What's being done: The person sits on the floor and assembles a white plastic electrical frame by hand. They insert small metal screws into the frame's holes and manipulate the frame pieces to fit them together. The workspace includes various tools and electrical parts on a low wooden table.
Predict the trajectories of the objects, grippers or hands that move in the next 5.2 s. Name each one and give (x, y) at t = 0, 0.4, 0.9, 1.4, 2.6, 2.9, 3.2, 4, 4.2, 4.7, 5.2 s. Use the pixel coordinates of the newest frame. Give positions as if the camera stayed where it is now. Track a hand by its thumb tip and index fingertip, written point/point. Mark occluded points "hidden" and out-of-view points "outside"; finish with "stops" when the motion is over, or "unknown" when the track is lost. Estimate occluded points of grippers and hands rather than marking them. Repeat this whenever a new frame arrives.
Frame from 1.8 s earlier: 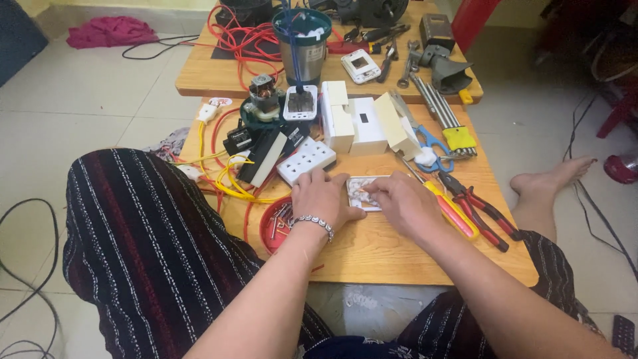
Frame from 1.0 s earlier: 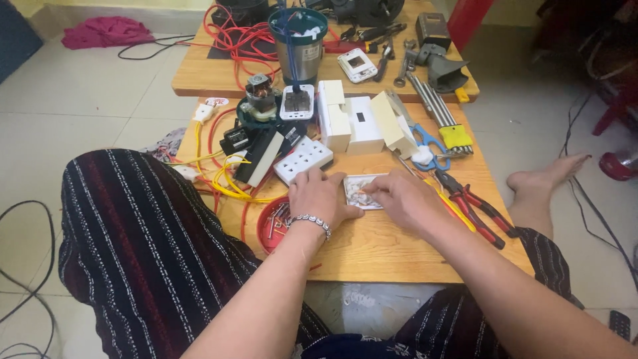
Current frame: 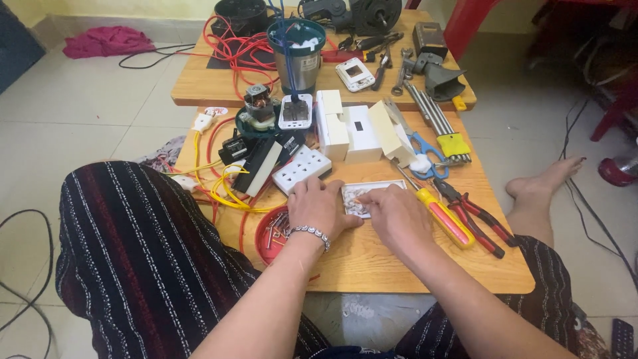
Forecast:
white plastic switch frame: (373, 198) (374, 194) (373, 193) (374, 191) (374, 190) (372, 191) (372, 191) (364, 189) (370, 198) (366, 202) (367, 203)
crumpled white tissue: (355, 201) (355, 201) (366, 192) (360, 190) (369, 189) (378, 186) (372, 189) (360, 189) (364, 197) (364, 193) (355, 190)
small orange screwdriver: hidden hidden hidden hidden hidden hidden hidden hidden (370, 211) (369, 202) (367, 193)
left hand: (364, 220)/(340, 183) (366, 219)/(336, 184) (369, 219)/(333, 185) (366, 217)/(340, 182) (367, 218)/(339, 182) (367, 219)/(339, 183) (366, 221)/(339, 183) (388, 239)/(362, 220) (372, 212)/(336, 178) (369, 218)/(339, 180) (372, 220)/(340, 180)
right hand: (373, 208)/(362, 206) (370, 211)/(359, 204) (386, 204)/(375, 194) (364, 207)/(357, 200) (378, 203)/(374, 189) (394, 196)/(389, 188) (381, 201)/(375, 198) (377, 212)/(368, 205) (384, 221)/(374, 214) (380, 194)/(375, 184) (375, 203)/(370, 194)

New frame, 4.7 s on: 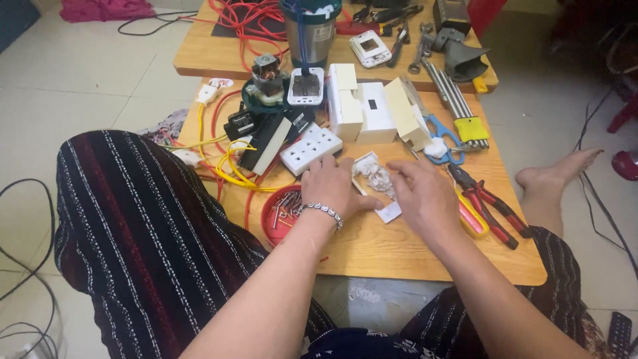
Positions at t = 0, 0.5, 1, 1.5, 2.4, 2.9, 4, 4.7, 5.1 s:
crumpled white tissue: (376, 177) (367, 173) (373, 174) (363, 175) (370, 174) (372, 174) (377, 178) (372, 171) (373, 171)
left hand: (381, 203)/(350, 162) (383, 204)/(351, 162) (382, 205)/(352, 162) (382, 204)/(352, 164) (382, 207)/(359, 166) (381, 205)/(351, 161) (381, 208)/(362, 169) (381, 208)/(350, 165) (382, 208)/(349, 164)
right hand: (394, 178)/(388, 167) (388, 187)/(382, 178) (395, 189)/(391, 180) (380, 197)/(371, 187) (386, 185)/(379, 176) (386, 186)/(378, 178) (395, 181)/(390, 175) (385, 193)/(377, 182) (388, 199)/(379, 188)

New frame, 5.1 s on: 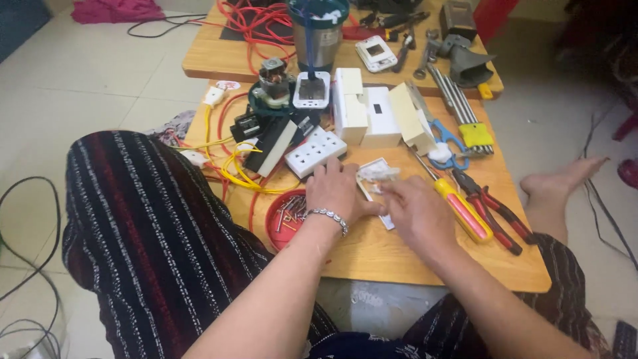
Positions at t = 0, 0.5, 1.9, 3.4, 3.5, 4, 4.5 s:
left hand: (385, 212)/(353, 167) (385, 212)/(354, 167) (383, 213)/(352, 168) (375, 207)/(352, 171) (371, 206)/(352, 169) (379, 206)/(355, 171) (371, 203)/(350, 168)
right hand: (391, 203)/(382, 192) (387, 192)/(377, 186) (391, 184)/(385, 177) (378, 189)/(371, 185) (378, 190)/(371, 183) (389, 189)/(378, 180) (377, 193)/(366, 184)

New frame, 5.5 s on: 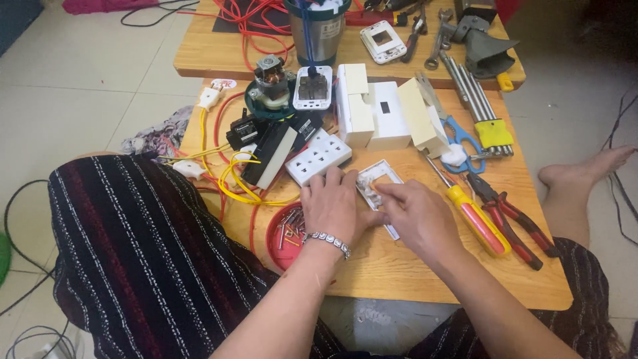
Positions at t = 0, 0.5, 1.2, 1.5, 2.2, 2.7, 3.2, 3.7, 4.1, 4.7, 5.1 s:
white plastic switch frame: (387, 198) (387, 200) (387, 199) (389, 201) (389, 202) (380, 193) (400, 197) (400, 211) stops
crumpled white tissue: (370, 194) (368, 193) (371, 197) (369, 195) (391, 206) (387, 203) (472, 172) (456, 177) (444, 180) (401, 201) (403, 197)
small orange screwdriver: (377, 189) (372, 190) hidden hidden hidden (389, 202) (494, 191) (479, 174) (470, 174) (437, 195) (425, 175)
left hand: (392, 218)/(355, 173) (381, 216)/(356, 175) (388, 216)/(354, 175) (388, 213)/(355, 176) (379, 207)/(353, 177) (358, 180)/(352, 171) (378, 201)/(397, 190) (420, 218)/(405, 195) (403, 201)/(397, 191) (408, 200)/(398, 191) (392, 203)/(397, 189)
right hand: (387, 200)/(378, 193) (385, 204)/(372, 196) (391, 207)/(376, 204) (384, 204)/(375, 200) (425, 212)/(423, 194) (388, 215)/(386, 200) (488, 181)/(487, 177) (457, 189)/(457, 179) (444, 186)/(446, 178) (406, 215)/(418, 197) (413, 199)/(414, 182)

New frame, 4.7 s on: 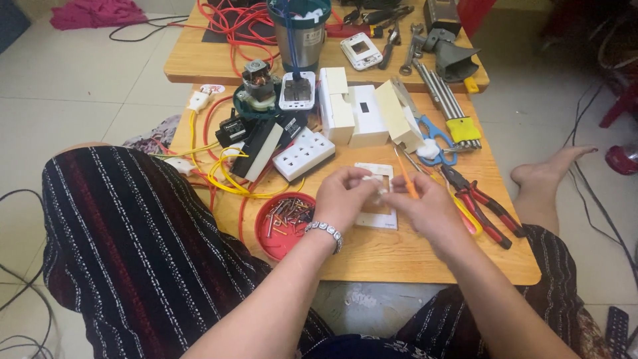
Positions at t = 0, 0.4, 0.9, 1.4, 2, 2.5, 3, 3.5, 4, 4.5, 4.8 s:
white plastic switch frame: (376, 196) (376, 196) (373, 196) (373, 206) (375, 213) (375, 213) (376, 212) (376, 208) (380, 211) (379, 210) (376, 208)
crumpled white tissue: (377, 187) (378, 183) (386, 201) (382, 176) (359, 186) (356, 189) (363, 181) (379, 164) (365, 180) (366, 177) (384, 195)
small orange screwdriver: (408, 179) (393, 160) stops
left hand: (382, 185)/(374, 179) (369, 189)/(373, 177) (350, 177)/(360, 153) (358, 189)/(343, 175) (363, 211)/(351, 180) (355, 210)/(348, 180) (358, 214)/(348, 181) (359, 215)/(343, 180) (366, 215)/(360, 179) (361, 211)/(358, 176) (362, 210)/(357, 176)
right hand: (381, 199)/(392, 184) (387, 183)/(387, 169) (384, 211)/(389, 201) (382, 178)/(378, 168) (363, 185)/(362, 183) (360, 192)/(359, 190) (375, 178)/(374, 177) (383, 171)/(379, 166) (373, 183)/(366, 177) (373, 176)/(369, 175) (389, 200)/(386, 194)

